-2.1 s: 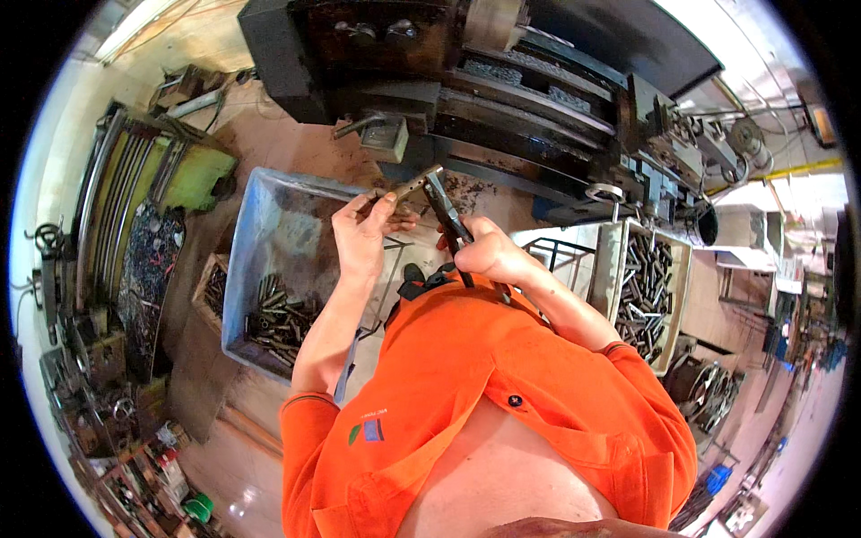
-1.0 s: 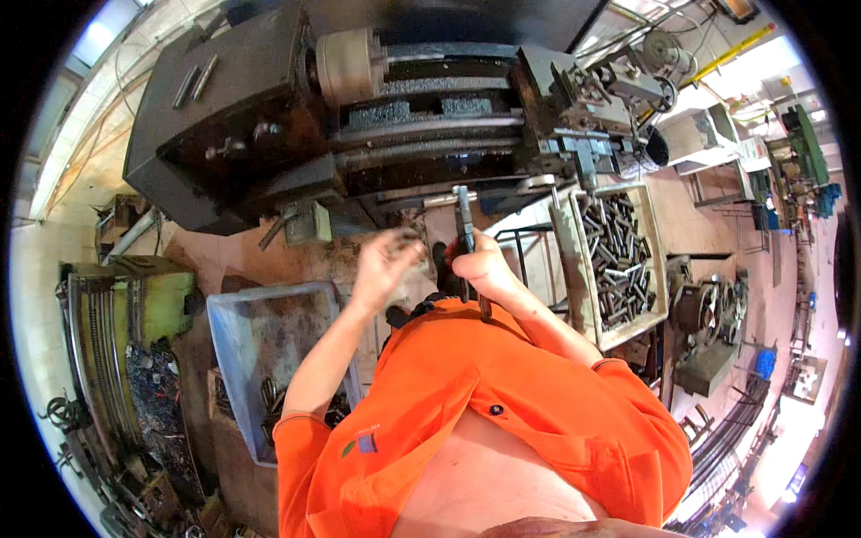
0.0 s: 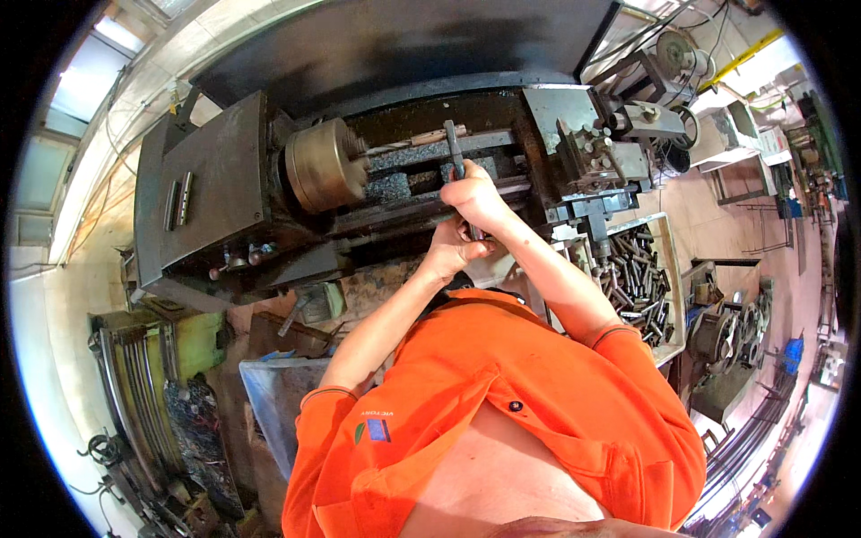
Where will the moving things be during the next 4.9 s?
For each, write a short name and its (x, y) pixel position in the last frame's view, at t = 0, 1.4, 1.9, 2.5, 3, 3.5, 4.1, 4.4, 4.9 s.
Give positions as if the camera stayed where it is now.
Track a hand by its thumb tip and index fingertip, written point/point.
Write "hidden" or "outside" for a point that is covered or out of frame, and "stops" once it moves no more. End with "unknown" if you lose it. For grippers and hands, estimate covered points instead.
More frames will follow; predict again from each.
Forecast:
metal pliers: (461, 175) (421, 186) (443, 181) (433, 176) (430, 177) (461, 177) (580, 323) (587, 327) (623, 283)
short metal tube: (437, 134) (401, 148) (422, 143) (413, 140) (408, 141) (445, 137) hidden hidden hidden
left hand: (489, 250)/(485, 220) (459, 259)/(450, 251) (469, 259)/(459, 247) (459, 251)/(452, 242) (467, 250)/(452, 245) (484, 255)/(479, 240) (532, 355)/(547, 302) (523, 334)/(523, 307) (478, 342)/(466, 325)
right hand: (448, 189)/(455, 183) (417, 199)/(424, 193) (429, 199)/(435, 191) (419, 193)/(426, 193) (420, 192)/(425, 190) (444, 188)/(450, 187) (575, 317)/(573, 305) (589, 324)/(583, 318) (632, 275)/(620, 270)

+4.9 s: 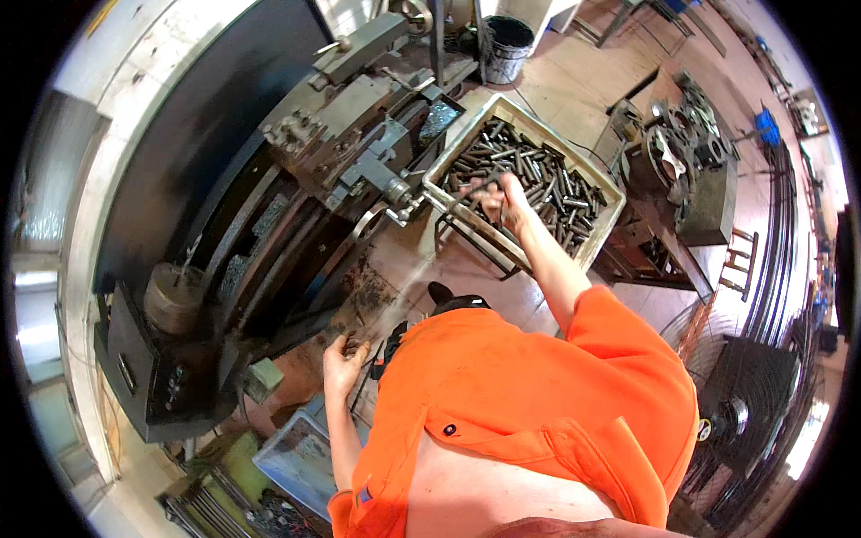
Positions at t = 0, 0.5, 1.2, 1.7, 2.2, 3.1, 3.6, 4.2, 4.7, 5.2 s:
metal pliers: (490, 191) (400, 314) (364, 357) (332, 402) (325, 408) (346, 377) (342, 338) (266, 228) (246, 233) (229, 262)
short metal tube: hidden hidden hidden (315, 496) (292, 425) (308, 378) (304, 319) (233, 213) (216, 220) (204, 249)
left hand: (367, 345)/(355, 335) (336, 457)/(333, 456) (371, 498)/(370, 500) (323, 509)/(322, 503) (293, 442)/(293, 435) (301, 396)/(303, 386) (317, 368)/(317, 353) (311, 267)/(305, 248) (289, 270)/(291, 250) (266, 301)/(274, 286)
right hand: (495, 176)/(476, 182) (395, 286)/(386, 304) (356, 344)/(354, 356) (326, 398)/(324, 403) (342, 422)/(338, 413) (359, 397)/(366, 384) (342, 350)/(337, 344) (270, 242)/(266, 235) (247, 249)/(254, 242) (231, 278)/(239, 270)

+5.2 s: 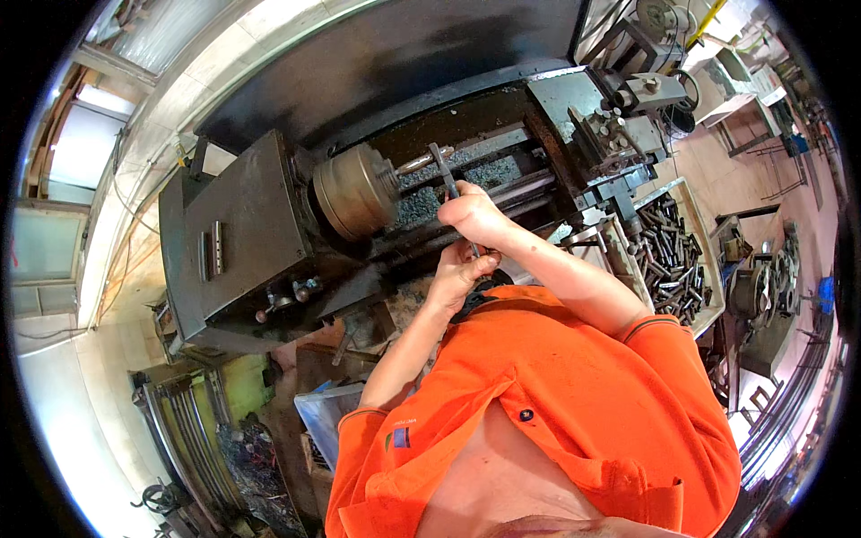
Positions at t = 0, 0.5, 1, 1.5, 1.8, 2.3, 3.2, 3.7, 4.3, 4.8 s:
metal pliers: (452, 192) (449, 194) (460, 190) (473, 187) (447, 194) (444, 192) (450, 190) (507, 181) (627, 305) (654, 246)
short metal tube: (425, 160) (421, 162) (430, 159) (445, 154) (421, 160) (420, 159) (419, 159) (488, 139) hidden hidden
left hand: (495, 257)/(492, 244) (497, 261)/(485, 256) (503, 256)/(493, 250) (510, 256)/(499, 246) (494, 256)/(486, 247) (498, 250)/(485, 248) (499, 246)/(487, 246) (537, 257)/(521, 243) (583, 334)/(588, 293) (499, 318)/(493, 310)
right hand: (444, 209)/(450, 205) (447, 212)/(451, 206) (455, 209)/(462, 205) (461, 205)/(466, 199) (441, 213)/(447, 205) (438, 208)/(445, 205) (443, 204)/(450, 201) (500, 197)/(501, 189) (625, 304)/(618, 296) (655, 244)/(646, 241)

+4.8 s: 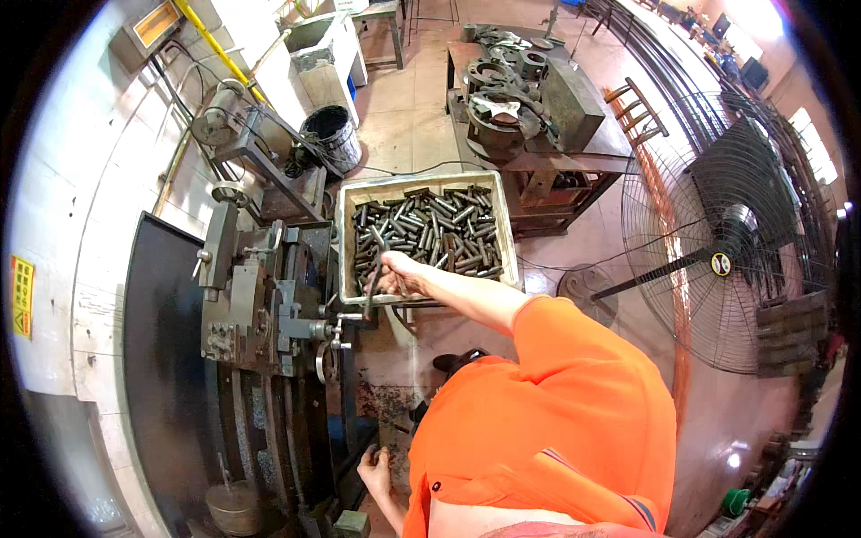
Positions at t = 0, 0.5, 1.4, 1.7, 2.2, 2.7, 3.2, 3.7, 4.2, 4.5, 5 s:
metal pliers: (382, 266) (417, 390) (420, 465) (428, 462) (412, 528) (400, 509) (395, 495) (361, 452) (255, 420) (247, 427) (254, 460)
short metal tube: hidden hidden hidden hidden outside (385, 532) (372, 508) (330, 454) (226, 420) (220, 430) (230, 460)
left hand: (382, 449)/(378, 446) (394, 487)/(395, 488) outside outside outside outside/(391, 534) (368, 521)/(376, 511) (353, 483)/(357, 473) (305, 432)/(294, 419) (289, 437)/(284, 421) (298, 464)/(297, 458)
right hand: (381, 265)/(374, 275) (411, 385)/(412, 391) (404, 463)/(416, 471) (411, 459)/(420, 466) (429, 523)/(425, 524) (424, 509)/(417, 505) (417, 500)/(410, 491) (371, 461)/(367, 458) (265, 435)/(262, 427) (258, 438)/(256, 426) (265, 467)/(265, 457)

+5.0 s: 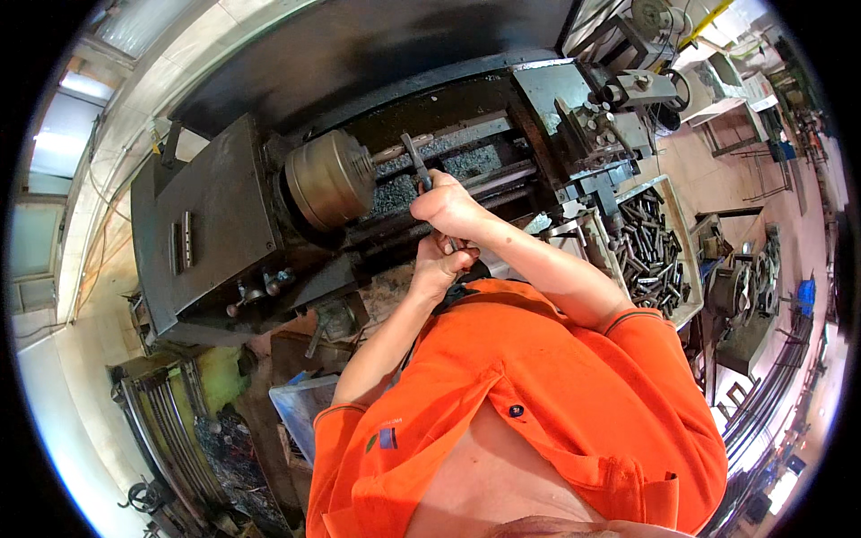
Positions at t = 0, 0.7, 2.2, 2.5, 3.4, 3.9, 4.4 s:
metal pliers: (426, 183) (431, 180) (434, 173) (426, 177) (438, 174) (544, 184) (604, 294)
short metal tube: (404, 148) (406, 147) (406, 142) (398, 147) (409, 140) (546, 134) hidden
left hand: (477, 251)/(465, 239) (483, 249)/(464, 246) (483, 241)/(476, 235) (480, 242)/(470, 235) (487, 242)/(478, 228) (536, 267)/(516, 227) (539, 307)/(538, 276)
right hand: (424, 201)/(431, 193) (429, 199)/(432, 191) (429, 193)/(432, 192) (421, 195)/(429, 194) (433, 188)/(436, 188) (524, 212)/(517, 183) (604, 295)/(596, 289)

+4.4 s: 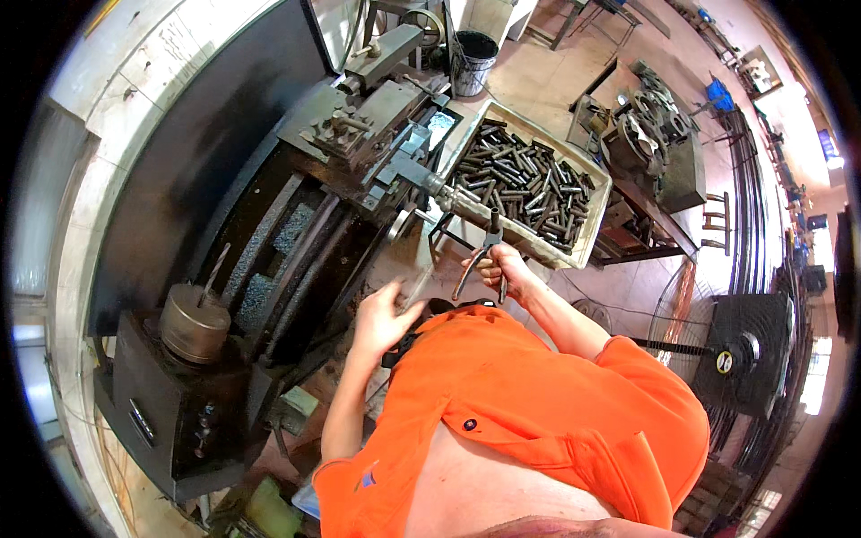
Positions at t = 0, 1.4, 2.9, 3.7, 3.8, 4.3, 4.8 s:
metal pliers: (487, 249) (406, 351) (380, 401) (401, 378) (399, 370) (346, 286) (297, 239)
short metal tube: hidden hidden (348, 423) (364, 382) (360, 373) (304, 274) (256, 228)
left hand: (419, 308)/(401, 283) (411, 519)/(416, 525) (345, 443)/(349, 432) (349, 396)/(356, 392) (344, 389)/(350, 384) (397, 330)/(383, 314) (355, 269)/(343, 253)
right hand: (488, 250)/(475, 251) (399, 336)/(398, 354) (404, 411)/(397, 404) (415, 398)/(412, 383) (412, 392)/(406, 373) (345, 302)/(345, 292) (301, 254)/(292, 247)

